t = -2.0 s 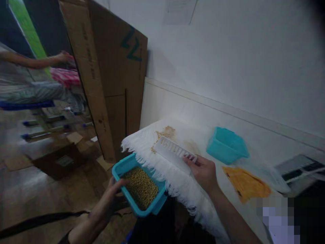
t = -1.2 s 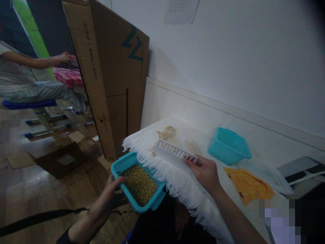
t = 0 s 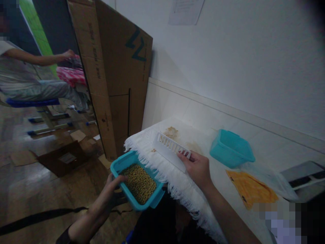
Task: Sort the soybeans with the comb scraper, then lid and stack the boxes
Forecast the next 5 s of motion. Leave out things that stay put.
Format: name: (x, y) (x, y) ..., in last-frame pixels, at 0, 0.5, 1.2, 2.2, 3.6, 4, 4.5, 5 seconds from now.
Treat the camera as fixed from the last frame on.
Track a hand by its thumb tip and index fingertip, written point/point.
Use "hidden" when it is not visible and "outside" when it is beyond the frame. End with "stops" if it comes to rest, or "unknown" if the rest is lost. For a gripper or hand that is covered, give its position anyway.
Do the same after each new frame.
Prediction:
white comb scraper: (172, 150) (169, 151) (166, 152) (174, 157) (168, 156) (183, 157) (178, 149) (173, 147)
right hand: (177, 153)/(177, 158) (176, 155)/(176, 161) (173, 155)/(174, 162) (182, 160)/(180, 162) (176, 158)/(175, 163) (189, 158)/(189, 161) (182, 150)/(181, 156) (179, 147)/(178, 154)

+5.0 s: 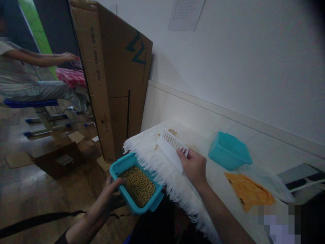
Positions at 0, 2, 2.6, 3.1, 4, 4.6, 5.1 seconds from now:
white comb scraper: (173, 149) (161, 156) (183, 157) (202, 151) (187, 149) (185, 152) (185, 155)
teal box filled with soybeans: (137, 184) (134, 179) (132, 179) (133, 181) (138, 185) stops
right hand: (178, 149)/(178, 156) (166, 162)/(166, 168) (189, 156)/(189, 159) (207, 152)/(208, 155) (192, 152)/(193, 158) (192, 154)/(192, 156) (192, 157)/(192, 158)

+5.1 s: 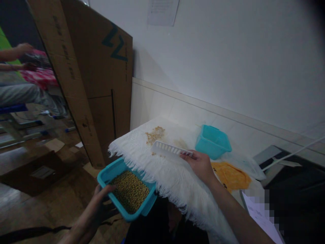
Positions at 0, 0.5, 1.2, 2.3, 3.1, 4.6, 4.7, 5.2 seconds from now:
white comb scraper: (172, 151) (180, 153) (175, 155) (174, 160) (186, 165) (168, 168) (167, 162) (156, 168)
teal box filled with soybeans: (127, 189) (127, 189) (127, 189) (128, 190) (134, 196) (130, 191) (130, 190) (126, 187)
left hand: (121, 183)/(112, 182) (122, 184)/(112, 182) (122, 184)/(112, 182) (121, 183)/(113, 181) (127, 189)/(119, 186) (121, 184)/(114, 183) (120, 184)/(114, 182) (118, 181)/(110, 180)
right hand: (178, 152)/(179, 154) (187, 155)/(187, 157) (182, 156)/(182, 158) (181, 160)/(184, 163) (196, 169)/(194, 171) (175, 176)/(172, 177) (173, 167)/(171, 172) (166, 171)/(159, 173)

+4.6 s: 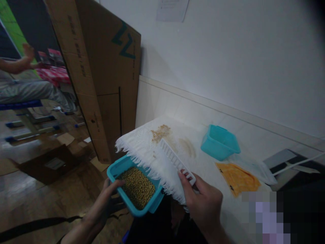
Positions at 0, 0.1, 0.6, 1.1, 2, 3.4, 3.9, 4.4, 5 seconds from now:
white comb scraper: (174, 165) (173, 159) (162, 164) (175, 157) (189, 144) (193, 139) (188, 131) (178, 136) (178, 134)
right hand: (181, 173)/(178, 175) (180, 164)/(176, 169) (172, 168)/(165, 170) (180, 161)/(180, 164) (192, 142)/(195, 145) (195, 143)/(192, 145) (189, 136)/(187, 139) (183, 136)/(184, 133) (182, 137)/(183, 134)

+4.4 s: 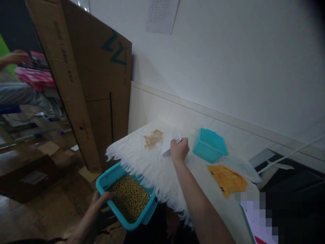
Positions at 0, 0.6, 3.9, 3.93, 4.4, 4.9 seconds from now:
white comb scraper: (171, 142) (171, 139) (156, 130) (156, 130) (154, 138) (162, 125)
left hand: (122, 192)/(112, 186) (120, 189)/(112, 187) (114, 195)/(106, 191) (114, 195)/(106, 191) (116, 195)/(108, 188) (117, 195)/(110, 190)
right hand: (176, 141)/(177, 138) (175, 142)/(176, 139) (162, 131)/(161, 130) (162, 131)/(161, 130) (162, 136)/(160, 135) (167, 128)/(166, 127)

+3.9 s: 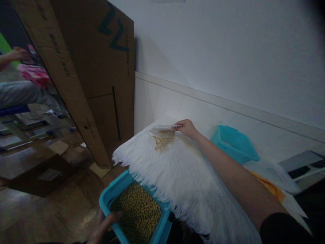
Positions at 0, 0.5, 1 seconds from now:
white comb scraper: (166, 129) (164, 137) (173, 122)
right hand: (172, 129)/(171, 128) (173, 136)/(170, 135) (180, 127)/(178, 125)

